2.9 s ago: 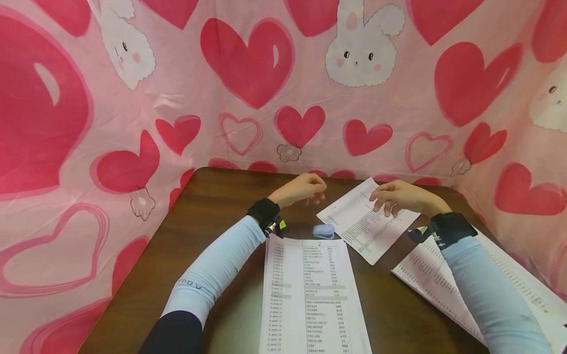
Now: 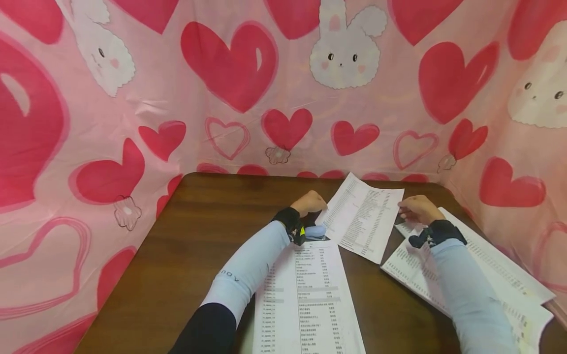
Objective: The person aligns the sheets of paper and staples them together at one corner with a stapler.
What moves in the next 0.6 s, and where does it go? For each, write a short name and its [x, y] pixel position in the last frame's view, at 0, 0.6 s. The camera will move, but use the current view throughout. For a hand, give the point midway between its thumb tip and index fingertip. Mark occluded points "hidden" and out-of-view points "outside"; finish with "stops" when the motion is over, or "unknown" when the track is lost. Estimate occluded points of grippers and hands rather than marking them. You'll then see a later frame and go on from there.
right hand: [398, 206] [394, 188]

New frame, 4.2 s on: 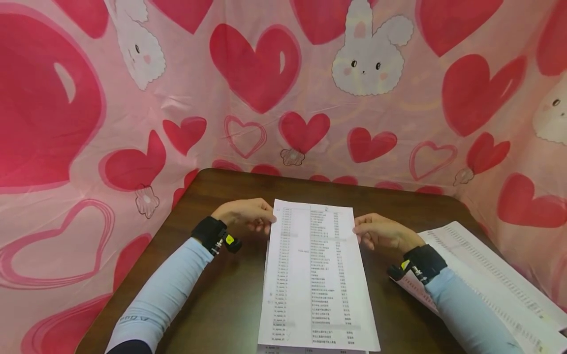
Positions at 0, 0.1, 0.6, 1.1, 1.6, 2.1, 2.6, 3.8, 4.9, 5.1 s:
printed paper sheet: [316, 267] [316, 271] [313, 282] [314, 296] [312, 303] [315, 308] stops
printed paper sheet: [477, 292] [477, 292] [477, 292] [477, 292] [477, 292] [477, 292] [477, 292] [477, 292] [468, 299] [458, 292]
left hand: [270, 225] [269, 228] [265, 240] [264, 254] [265, 260] [266, 255] [291, 237] [385, 277] [400, 273] [397, 264]
right hand: [351, 233] [351, 235] [349, 249] [348, 263] [346, 269] [356, 256] [392, 230] [434, 238] [433, 248] [425, 243]

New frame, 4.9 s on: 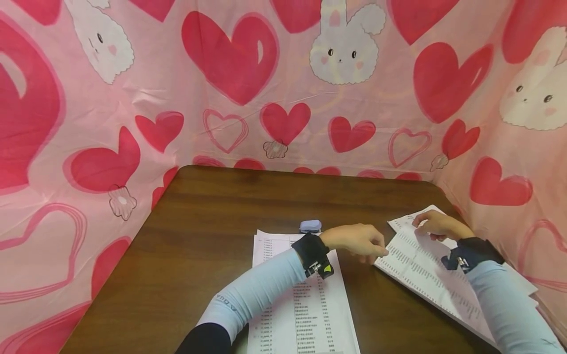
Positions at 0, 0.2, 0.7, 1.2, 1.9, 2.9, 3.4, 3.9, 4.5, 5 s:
printed paper sheet: [440, 274] [432, 269] [413, 260] [399, 256] [358, 223] [322, 188] [323, 188] [323, 202] [312, 231] [306, 252]
left hand: [382, 257] [380, 249] [377, 217] [361, 215] [310, 190] [268, 168] [267, 179] [271, 186] [280, 177] [271, 184]
right hand: [413, 232] [405, 227] [380, 216] [365, 210] [386, 187] [368, 195] [370, 183] [371, 181] [348, 185] [333, 197]

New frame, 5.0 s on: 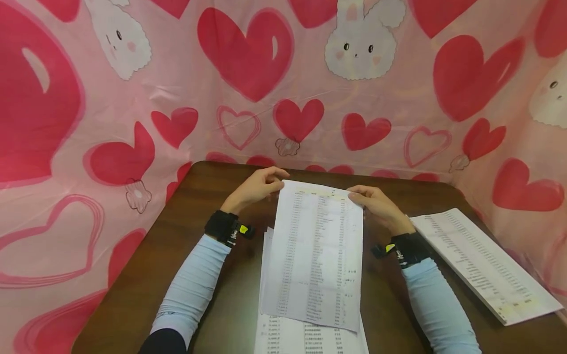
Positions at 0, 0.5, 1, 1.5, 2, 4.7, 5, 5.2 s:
printed paper sheet: [316, 251] [322, 273] [314, 286] [312, 291] [314, 296] [317, 303] stops
printed paper sheet: [481, 262] [481, 262] [481, 262] [481, 262] [481, 262] hidden [447, 248] [449, 244]
left hand: [282, 181] [279, 210] [274, 226] [272, 232] [274, 232] [427, 280] [426, 274] [423, 276]
right hand: [345, 196] [336, 212] [334, 232] [336, 240] [336, 238] unknown

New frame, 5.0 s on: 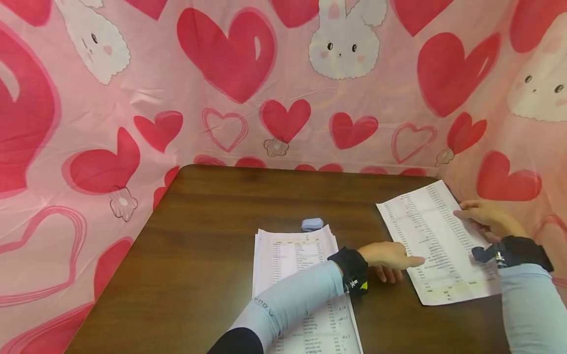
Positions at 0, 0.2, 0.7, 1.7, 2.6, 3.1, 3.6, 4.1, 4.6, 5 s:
printed paper sheet: [435, 241] [436, 237] [437, 228] [391, 212] [387, 226] [390, 225] [380, 213] [359, 204] [338, 210] [323, 221]
left hand: [416, 268] [413, 269] [400, 253] [363, 210] [354, 196] [349, 188] [320, 177] [296, 183] [279, 168] [272, 171]
right hand: [456, 214] [457, 211] [457, 208] [415, 182] [363, 188] [361, 183] [374, 166] [371, 162] [359, 176] [353, 194]

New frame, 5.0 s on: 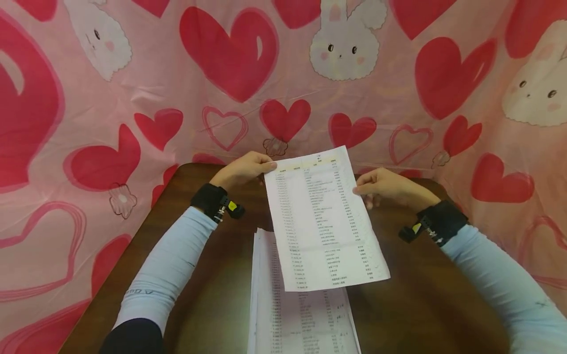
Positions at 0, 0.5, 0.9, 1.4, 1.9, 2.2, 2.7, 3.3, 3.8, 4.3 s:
printed paper sheet: [322, 219] [307, 243] [304, 265] [302, 282] [301, 290] [299, 294] [300, 293] [300, 294] [296, 294] [299, 280]
stack of printed papers: [301, 317] [301, 317] [301, 317] [301, 317] [301, 317] [301, 317] [301, 317] [301, 317] [289, 301] [290, 292]
left hand: [272, 170] [264, 188] [260, 208] [262, 227] [261, 235] [260, 238] [262, 237] [259, 231] [260, 239] [263, 218]
right hand: [352, 194] [344, 221] [339, 240] [337, 262] [332, 269] [332, 275] [334, 276] [331, 247] [326, 250] [327, 230]

